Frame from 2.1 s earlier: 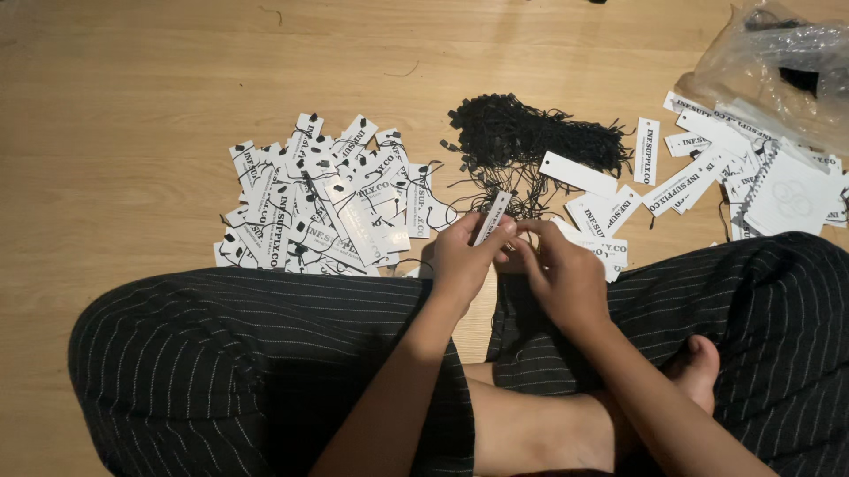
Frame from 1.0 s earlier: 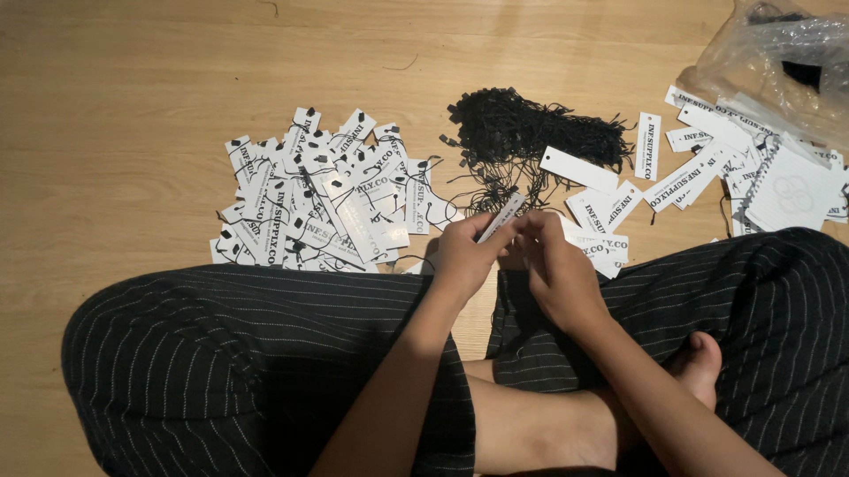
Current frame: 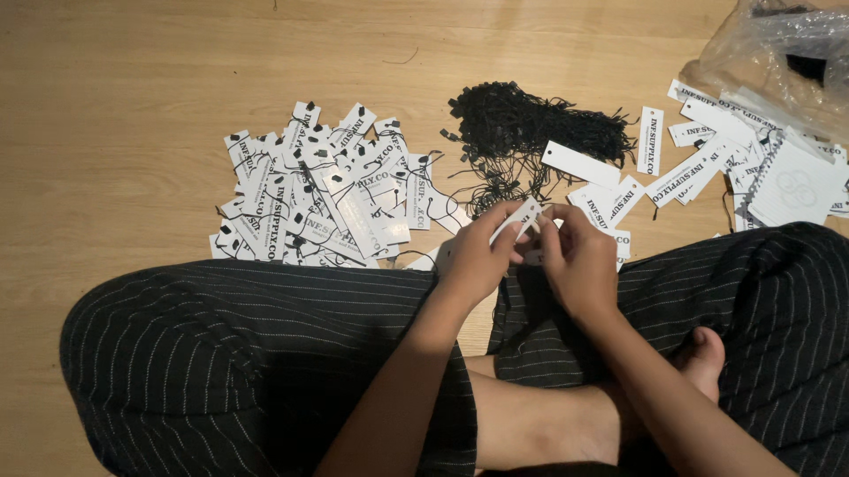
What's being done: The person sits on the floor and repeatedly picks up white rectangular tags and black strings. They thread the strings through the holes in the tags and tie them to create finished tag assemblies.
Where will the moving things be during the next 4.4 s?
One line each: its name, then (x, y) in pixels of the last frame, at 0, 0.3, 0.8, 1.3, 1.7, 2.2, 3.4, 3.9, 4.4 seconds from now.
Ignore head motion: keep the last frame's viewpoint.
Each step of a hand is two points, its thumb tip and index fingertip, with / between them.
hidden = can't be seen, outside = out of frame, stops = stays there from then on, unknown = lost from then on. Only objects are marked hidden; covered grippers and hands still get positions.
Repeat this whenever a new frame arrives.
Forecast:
white printed tag: (516, 221) (516, 223) (518, 224) (519, 228) (523, 231) (545, 220) (513, 245) (499, 230) (523, 248)
black string with clasp: (541, 212) (538, 210) (538, 212) (543, 212) (544, 213) (566, 220) (535, 242) (514, 227) (542, 243)
left hand: (513, 225)/(527, 209) (513, 232)/(528, 215) (510, 232)/(525, 213) (519, 232)/(534, 207) (517, 236)/(533, 198) (527, 223)/(535, 208) (516, 244)/(524, 232) (505, 231)/(500, 217) (542, 242)/(537, 245)
right hand: (543, 227)/(545, 220) (531, 231)/(533, 227) (533, 229)/(533, 226) (540, 216)/(545, 211) (542, 215)/(536, 221) (616, 207)/(608, 208) (541, 225)/(541, 221) (505, 253)/(503, 249) (544, 225)/(541, 221)

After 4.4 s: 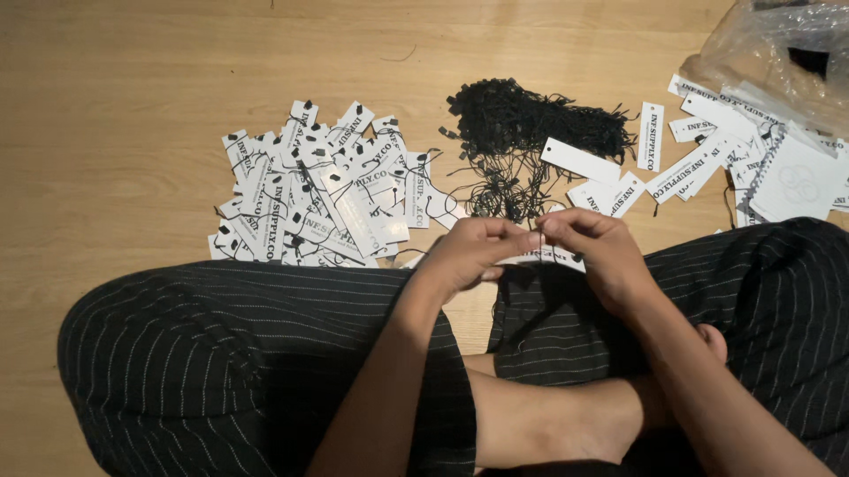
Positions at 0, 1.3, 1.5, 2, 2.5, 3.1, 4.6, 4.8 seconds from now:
white printed tag: (523, 246) (503, 250) (505, 257) (330, 192) (339, 195) stops
white printed tag: hidden hidden hidden hidden (554, 241) (597, 218) (531, 258) (519, 255)
black string with clasp: (541, 241) (518, 241) (516, 244) hidden hidden hidden hidden hidden
black string with clasp: hidden hidden hidden hidden hidden (463, 191) (516, 228) (521, 223)
left hand: (542, 240)/(536, 243) (521, 257)/(526, 225) (520, 263)/(526, 232) (340, 191)/(334, 189) (542, 235)/(541, 205) (440, 158)/(459, 182) (527, 237)/(527, 230) (525, 226)/(524, 219)
right hand: (544, 223)/(540, 219) (516, 247)/(522, 233) (511, 254)/(517, 239) (510, 256)/(525, 242) (530, 231)/(525, 217) (576, 198)/(577, 194) (525, 222)/(529, 199) (528, 219)/(519, 221)

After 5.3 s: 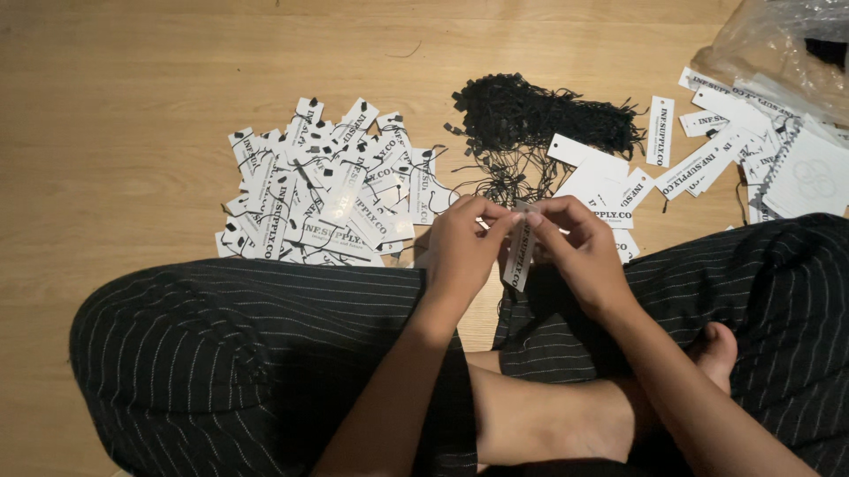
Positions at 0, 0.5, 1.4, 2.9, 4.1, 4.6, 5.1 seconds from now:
white printed tag: (520, 249) (535, 250) (549, 257) (525, 273) (501, 251) (509, 196) (502, 212)
black string with clasp: (519, 215) (519, 216) (519, 226) (508, 232) (507, 232) (490, 200) (506, 213)
left hand: (517, 217)/(508, 216) (521, 217)/(512, 218) (529, 226)/(515, 228) (514, 227)/(502, 250) (500, 221)/(490, 223) (465, 180)/(481, 190) (484, 198)/(477, 206)
right hand: (529, 216)/(528, 211) (527, 212)/(517, 207) (526, 220)/(512, 221) (508, 245)/(509, 230) (531, 231)/(538, 233) (494, 238)/(506, 242) (538, 220)/(543, 216)

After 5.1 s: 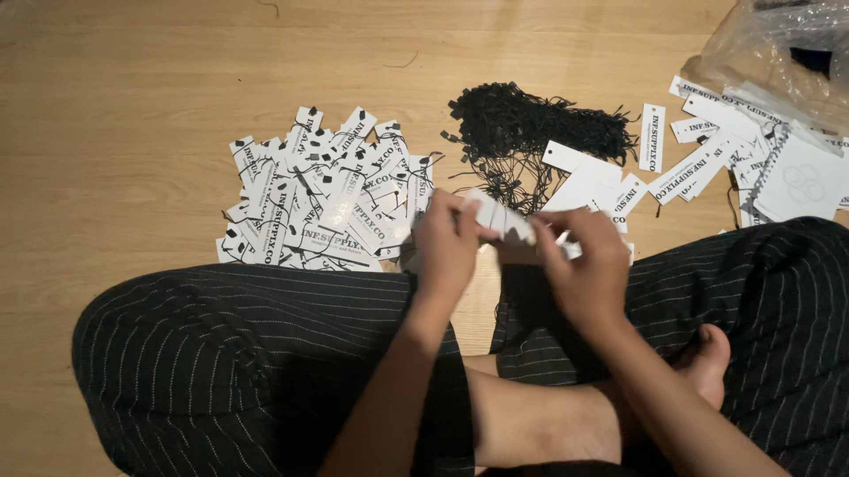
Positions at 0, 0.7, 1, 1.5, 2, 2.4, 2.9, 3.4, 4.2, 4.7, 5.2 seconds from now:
white printed tag: (497, 217) (510, 223) (522, 226) (383, 192) (372, 198) (362, 204) stops
black string with clasp: hidden hidden hidden hidden hidden hidden (510, 220) (507, 219) (503, 225) (490, 218) (448, 215)
loose tangle of black strings: (508, 184) (508, 184) (508, 184) (508, 184) (508, 184) (508, 184) (517, 202) (516, 202) (515, 198) (514, 212) (517, 198)
left hand: (480, 205)/(473, 212) (490, 227)/(501, 231) (522, 226)/(517, 221) (368, 185)/(366, 194) (407, 188)/(389, 173) (489, 249)/(487, 235) (511, 216)/(511, 216) (496, 198)/(501, 158) (495, 213)/(514, 188) (479, 193)/(488, 176) (411, 168)/(389, 134)
right hand: (533, 225)/(537, 222) (491, 252)/(494, 248) (512, 234)/(504, 235) (504, 258)/(527, 246) (499, 255)/(504, 214) (529, 256)/(520, 245) (549, 210)/(540, 203) (516, 227)/(516, 223) (502, 236)/(502, 232) (530, 218)/(518, 221) (563, 214)/(572, 195)

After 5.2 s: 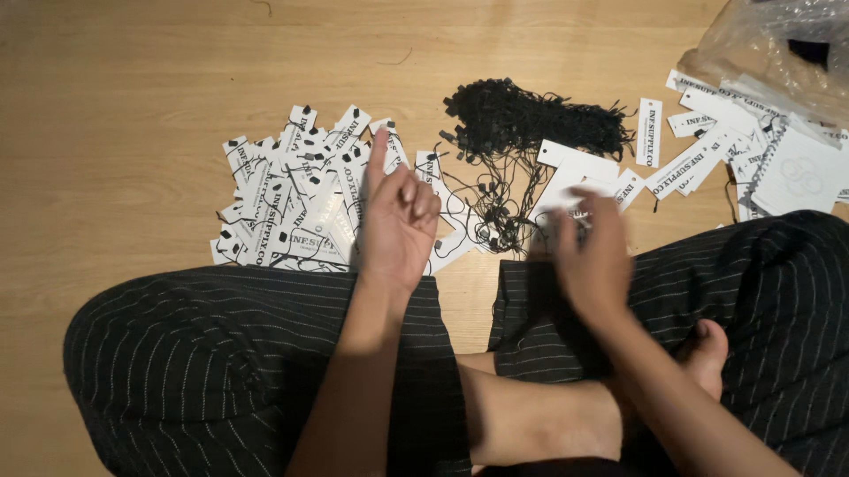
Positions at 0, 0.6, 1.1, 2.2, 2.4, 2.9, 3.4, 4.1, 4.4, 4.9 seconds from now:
white printed tag: (581, 217) (556, 207) (504, 259) (510, 241) (512, 241) (511, 239) (517, 250) (539, 196) (504, 194) (534, 196)
blank white tag: (558, 188) (548, 163) (556, 111) stops
black string with clasp: (443, 215) (495, 215) (502, 228) (502, 237) (502, 235) (500, 235) (507, 240) (496, 206) (470, 221) (497, 194)
left hand: (404, 167)/(382, 133) (486, 205)/(488, 194) (520, 219)/(513, 225) (505, 229)/(484, 200) (501, 227)/(481, 199) (499, 228)/(480, 197) (509, 230)/(502, 224) (487, 198)/(492, 179) (459, 190)/(453, 188) (481, 201)/(489, 185)
right hand: (559, 212)/(568, 192) (555, 230)/(580, 212) (504, 235)/(513, 218) (511, 224)/(510, 220) (507, 226)/(502, 221) (515, 221)/(498, 217) (514, 235)/(505, 229) (496, 223)/(518, 247) (487, 249)/(487, 251) (546, 217)/(536, 207)

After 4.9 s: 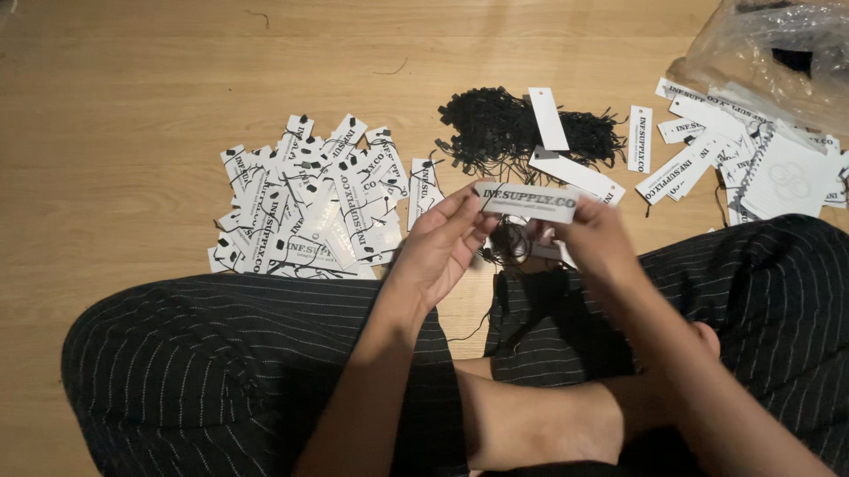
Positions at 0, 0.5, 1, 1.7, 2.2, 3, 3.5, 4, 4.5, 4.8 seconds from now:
white printed tag: (528, 203) (490, 227) (491, 218) (492, 221) (501, 234) (506, 215) (488, 226) (499, 215) (331, 200) hidden
black string with clasp: (492, 201) (477, 213) (469, 222) (478, 207) (483, 228) (483, 213) (472, 219) (496, 198) (329, 184) hidden
left hand: (477, 208)/(484, 193) (452, 209)/(456, 193) (450, 208)/(449, 194) (451, 203)/(455, 187) (479, 223)/(476, 212) (468, 214)/(465, 202) (460, 217)/(456, 200) (501, 223)/(492, 222) (333, 220)/(328, 222) (393, 208)/(379, 181)
right hand: (541, 223)/(531, 214) (512, 198)/(508, 197) (474, 255)/(476, 258) (513, 217)/(516, 218) (493, 262)/(488, 240) (507, 252)/(505, 251) (500, 255)/(503, 252) (512, 230)/(511, 223) (546, 242)/(552, 216) (514, 254)/(515, 245)

